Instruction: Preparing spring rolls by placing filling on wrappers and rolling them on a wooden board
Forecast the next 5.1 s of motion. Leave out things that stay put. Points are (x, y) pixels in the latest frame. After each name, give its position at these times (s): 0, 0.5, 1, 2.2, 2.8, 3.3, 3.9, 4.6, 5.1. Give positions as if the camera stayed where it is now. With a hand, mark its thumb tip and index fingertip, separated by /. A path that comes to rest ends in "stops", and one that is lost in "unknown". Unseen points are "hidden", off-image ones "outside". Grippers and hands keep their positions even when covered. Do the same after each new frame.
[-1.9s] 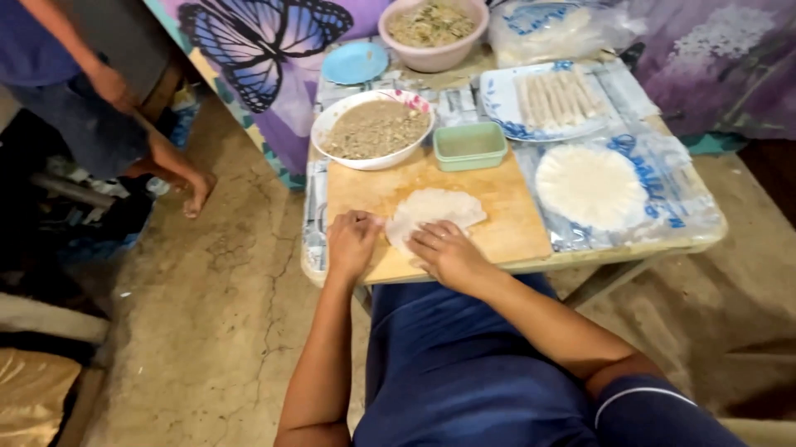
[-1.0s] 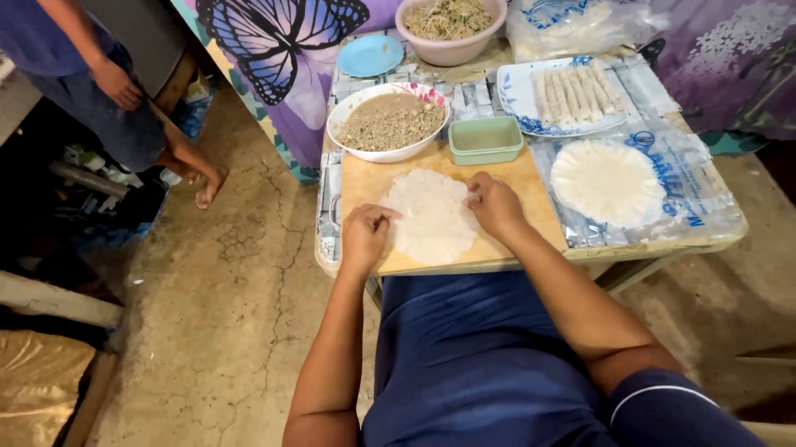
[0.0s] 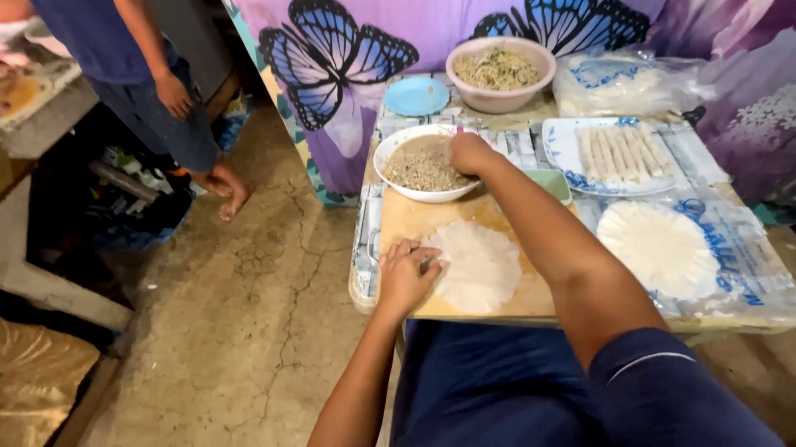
portion of minced filling: hidden hidden hidden hidden hidden hidden (454, 169) (467, 265) (472, 266)
left hand: (441, 266)/(439, 255) (438, 263)/(437, 252) (435, 262)/(435, 252) (431, 260)/(432, 250) (433, 259)/(433, 250) (433, 262)/(434, 252) (440, 273)/(437, 251) (466, 274)/(467, 255) (457, 291)/(459, 266)
right hand: (452, 156)/(455, 154) (453, 159)/(456, 162) (395, 170)/(390, 169) (400, 181)/(396, 176) (422, 171)/(420, 171) (422, 177)/(416, 180) (457, 175)/(442, 166) (470, 264)/(465, 260) (490, 256)/(484, 249)

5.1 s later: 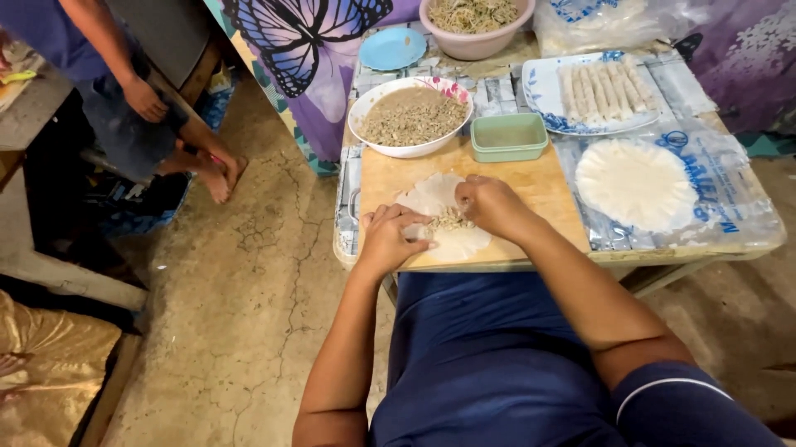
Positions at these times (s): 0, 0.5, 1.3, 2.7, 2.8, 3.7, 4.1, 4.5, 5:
left hand: (430, 247)/(430, 222) (454, 240)/(444, 208) (449, 245)/(441, 218) (430, 229)/(431, 221) (429, 229)/(430, 218) (428, 225)/(426, 214) (423, 223)/(428, 214) (439, 234)/(441, 221) (445, 240)/(448, 224)
right hand: (464, 210)/(458, 203) (459, 216)/(454, 211) (467, 234)/(460, 214) (475, 212)/(469, 204) (473, 206)/(468, 206) (418, 113)/(415, 113) (465, 221)/(459, 216) (462, 225)/(461, 215) (467, 232)/(460, 214)

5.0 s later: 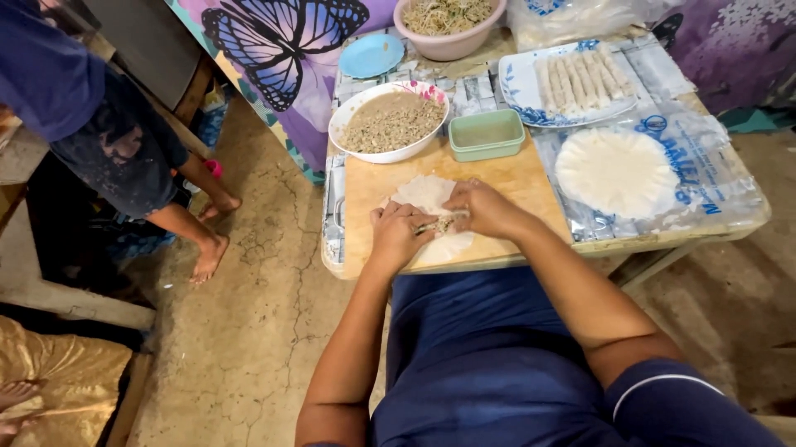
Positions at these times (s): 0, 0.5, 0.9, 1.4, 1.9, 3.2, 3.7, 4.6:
left hand: (434, 236)/(436, 221) (421, 241)/(423, 225) (425, 238)/(426, 226) (413, 244)/(413, 225) (410, 244)/(412, 232) (430, 264)/(429, 257) (426, 266)/(427, 262) (413, 219)/(414, 216)
right hand: (455, 227)/(447, 210) (440, 235)/(437, 222) (440, 230)/(437, 224) (472, 210)/(467, 206) (451, 195)/(451, 189) (455, 221)/(451, 216) (445, 226)/(443, 225) (444, 234)/(441, 226)

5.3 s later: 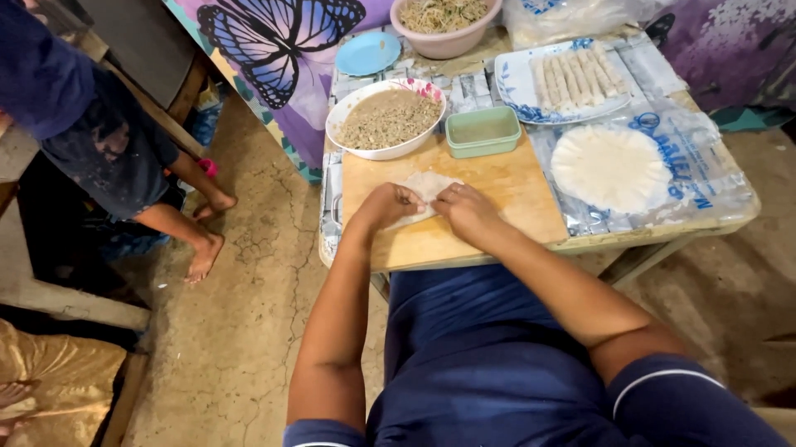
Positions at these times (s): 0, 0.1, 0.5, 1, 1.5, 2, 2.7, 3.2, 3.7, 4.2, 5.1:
thin white spring roll wrapper: (424, 201) (425, 202) (420, 199) (421, 198) (417, 195) (409, 194) (424, 193) (409, 195) (399, 199) (421, 196) (410, 189)
left hand: (421, 210)/(424, 205) (420, 216)/(423, 201) (423, 223)/(424, 211) (414, 213)/(420, 201) (411, 207)/(415, 202) (424, 223)/(418, 198) (436, 229)/(423, 202) (435, 229)/(422, 205) (435, 228)/(423, 211) (429, 229)/(420, 205) (399, 194)/(401, 186)
right hand: (440, 214)/(435, 208) (439, 214)/(438, 211) (440, 204)/(430, 201) (435, 204)/(427, 203) (435, 204)/(431, 202) (431, 201)/(425, 198) (455, 143)/(472, 140) (412, 193)/(411, 197) (383, 200)/(386, 212) (418, 178)/(405, 173) (426, 186)/(420, 187)

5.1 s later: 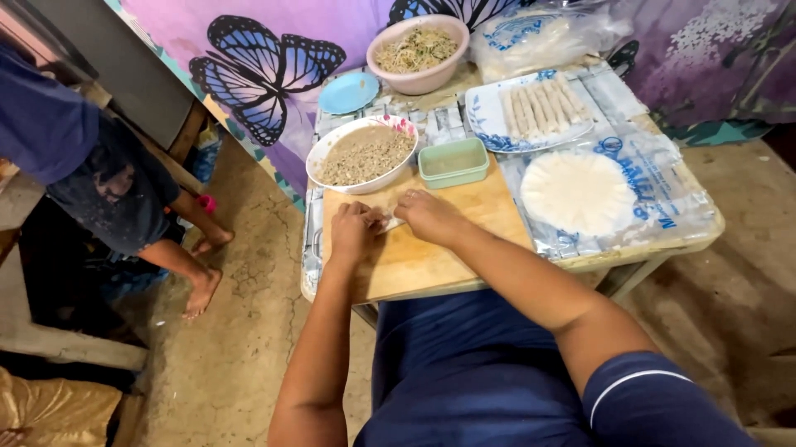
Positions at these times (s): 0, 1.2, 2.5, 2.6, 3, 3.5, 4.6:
left hand: (382, 227)/(382, 219) (379, 230)/(384, 212) (390, 247)/(384, 220) (392, 248)/(384, 218) (392, 244)/(387, 230) (389, 243)/(385, 233) (386, 238)/(387, 225)
right hand: (407, 218)/(402, 219) (415, 210)/(403, 204) (407, 235)/(398, 220) (408, 237)/(394, 213) (432, 182)/(447, 173) (407, 209)/(397, 199) (421, 217)/(416, 215)

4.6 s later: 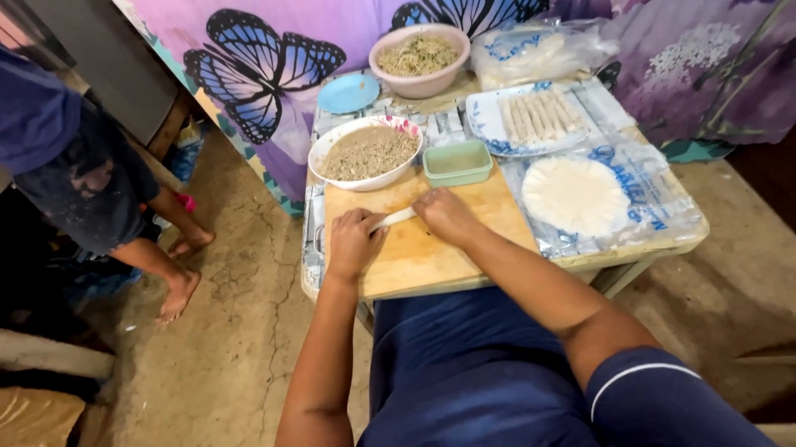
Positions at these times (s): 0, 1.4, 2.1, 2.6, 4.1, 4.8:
thin white spring roll wrapper: (397, 217) (411, 230) (396, 229) (409, 197) (494, 111) (487, 118)
left hand: (386, 231)/(387, 218) (386, 239)/(387, 229) (372, 230)/(373, 217) (341, 214)/(340, 199) (360, 209)/(352, 193) (368, 217)/(366, 215)
right hand: (420, 212)/(414, 209) (430, 219)/(428, 217) (426, 222)/(424, 218) (408, 196)/(401, 191) (503, 126)/(500, 114) (526, 193)/(531, 187)

